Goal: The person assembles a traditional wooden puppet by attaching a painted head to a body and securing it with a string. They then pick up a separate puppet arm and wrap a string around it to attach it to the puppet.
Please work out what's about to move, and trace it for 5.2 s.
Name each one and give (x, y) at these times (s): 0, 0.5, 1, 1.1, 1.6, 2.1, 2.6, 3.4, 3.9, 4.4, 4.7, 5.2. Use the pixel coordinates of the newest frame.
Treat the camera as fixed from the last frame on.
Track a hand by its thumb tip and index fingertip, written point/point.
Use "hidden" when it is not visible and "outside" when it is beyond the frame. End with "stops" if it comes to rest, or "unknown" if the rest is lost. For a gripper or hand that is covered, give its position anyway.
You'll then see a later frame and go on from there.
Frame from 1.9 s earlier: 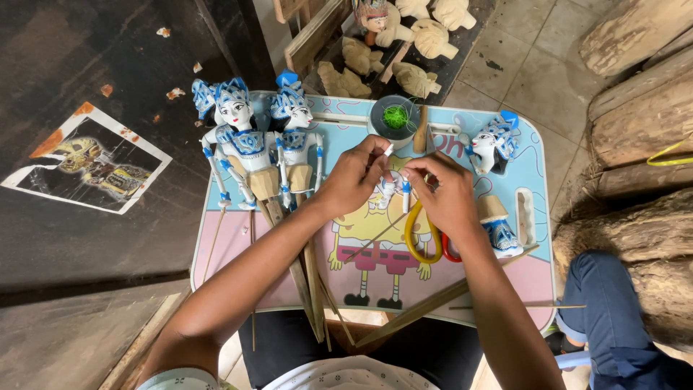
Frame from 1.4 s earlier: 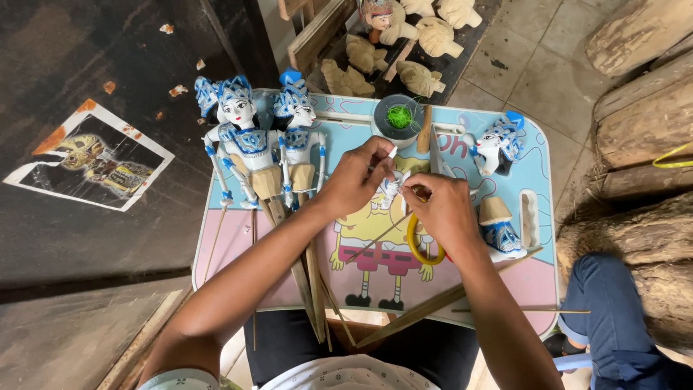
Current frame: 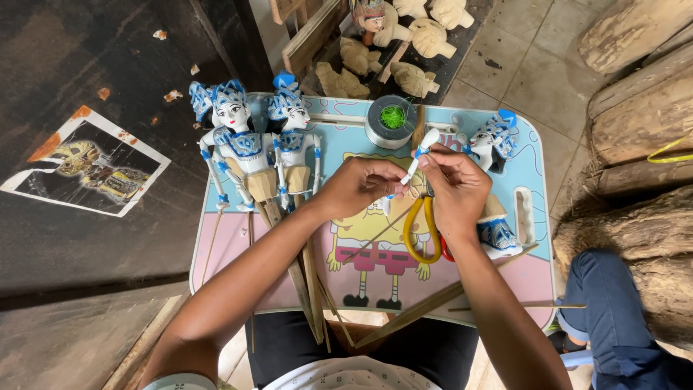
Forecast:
white and blue puppet upper arm: (421, 153) (421, 152) (421, 154) (419, 154) (408, 149) (395, 134) (411, 148) (411, 154) (403, 150) (411, 168) (394, 143) (390, 138)
thin white string: (412, 182) (426, 176) (440, 169) (438, 171) hidden hidden hidden hidden hidden (397, 176) (394, 165) (408, 157)
left hand: (402, 188)/(411, 178) (401, 187)/(410, 174) (402, 188)/(411, 176) (402, 184)/(410, 175) (393, 180)/(402, 167) (387, 167)/(399, 160) (386, 166)/(394, 158) (399, 175)/(404, 168) (400, 167)/(397, 156) (398, 172)/(397, 160) (388, 156)/(385, 144) (387, 155)/(382, 144)
right hand: (422, 159)/(429, 157) (423, 159)/(430, 157) (422, 161)/(432, 160) (420, 162)/(430, 160) (413, 161)/(419, 158) (402, 172)/(403, 164) (397, 175)/(397, 167) (406, 172)/(406, 166) (401, 169)/(403, 161) (396, 173)/(399, 170) (402, 169)/(399, 166) (439, 156)/(427, 163)

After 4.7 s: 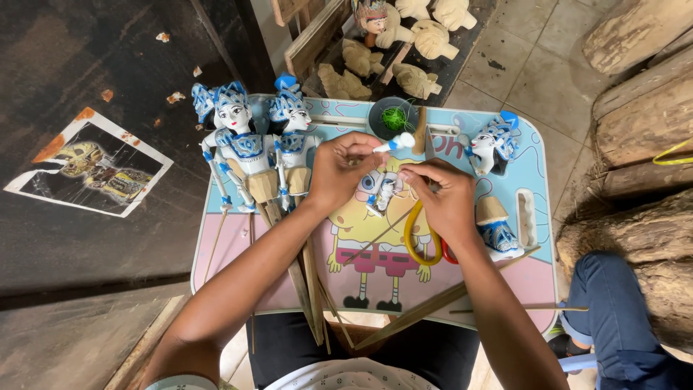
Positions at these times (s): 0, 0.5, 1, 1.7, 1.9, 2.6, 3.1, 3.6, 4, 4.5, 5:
white and blue puppet upper arm: (394, 144) (391, 139) (395, 139) (384, 137) (386, 136) (382, 135) (381, 133) (383, 134) (384, 137) (383, 136) (379, 147)
thin white string: (394, 166) (408, 158) (402, 174) (394, 176) (394, 176) (394, 170) (393, 168) (393, 169) (393, 173) (394, 172) (396, 177)
left hand: (388, 157)/(385, 145) (387, 156)/(382, 145) (392, 168)/(392, 156) (395, 167)/(395, 158) (394, 167)/(394, 158) (396, 168)/(392, 158) (395, 167)/(392, 156) (392, 170)/(391, 159) (393, 172)/(392, 161) (395, 171)/(395, 160) (394, 180)/(390, 167)
right hand: (402, 169)/(399, 167) (439, 157)/(427, 164) (407, 172)/(416, 161) (399, 173)/(399, 169) (399, 177)/(401, 171) (397, 172)/(400, 163) (399, 170)/(394, 163) (400, 166)/(397, 168) (401, 173)/(398, 171) stops

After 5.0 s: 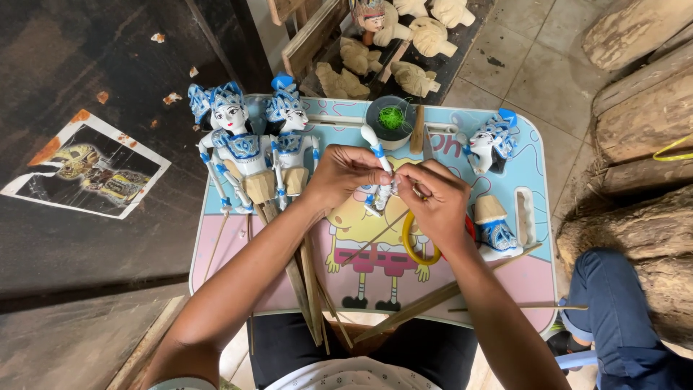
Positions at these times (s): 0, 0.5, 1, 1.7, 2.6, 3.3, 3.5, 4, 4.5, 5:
white and blue puppet upper arm: (376, 147) (380, 147) (380, 145) (383, 145) (384, 147) (391, 142) (391, 142) (381, 147) stops

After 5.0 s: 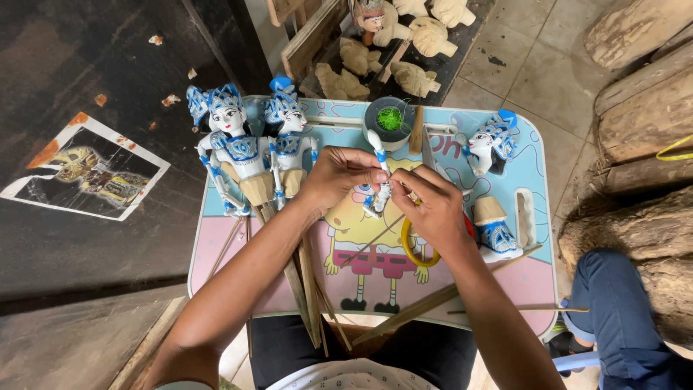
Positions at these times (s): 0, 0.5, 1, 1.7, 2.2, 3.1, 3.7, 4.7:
white and blue puppet upper arm: (379, 152) (385, 151) (383, 145) (384, 147) (384, 149) (383, 146) (393, 162) (396, 174)
left hand: (386, 179)/(383, 166) (387, 178)/(384, 163) (387, 173)/(383, 160) (387, 175)/(384, 162) (387, 176)/(385, 162) (388, 173)/(383, 158) (391, 182)/(390, 172) (391, 182)/(389, 185)

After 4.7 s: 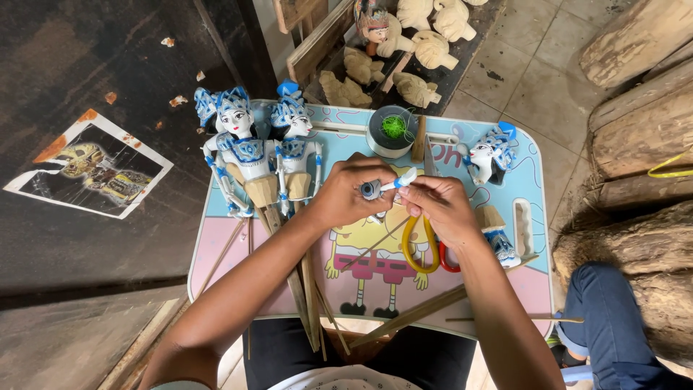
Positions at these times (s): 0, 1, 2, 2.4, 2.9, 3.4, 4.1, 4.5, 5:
white and blue puppet upper arm: (401, 181) (405, 170) (382, 160) (385, 159) (387, 160) (385, 158) (381, 158) (378, 171) (381, 182)
left hand: (397, 188)/(395, 191) (399, 188)/(399, 179) (395, 185)/(388, 178) (394, 186)/(390, 176) (395, 187)/(392, 175) (395, 183)/(392, 175) (398, 187)/(391, 182) stops

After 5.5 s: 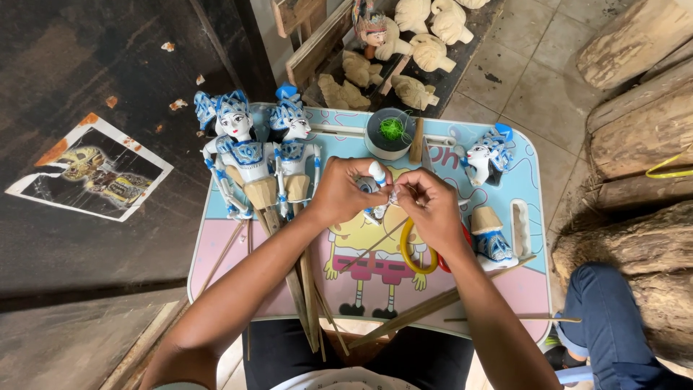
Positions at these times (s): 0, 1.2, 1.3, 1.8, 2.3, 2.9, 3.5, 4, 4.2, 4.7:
white and blue puppet upper arm: (379, 175) (379, 159) stops

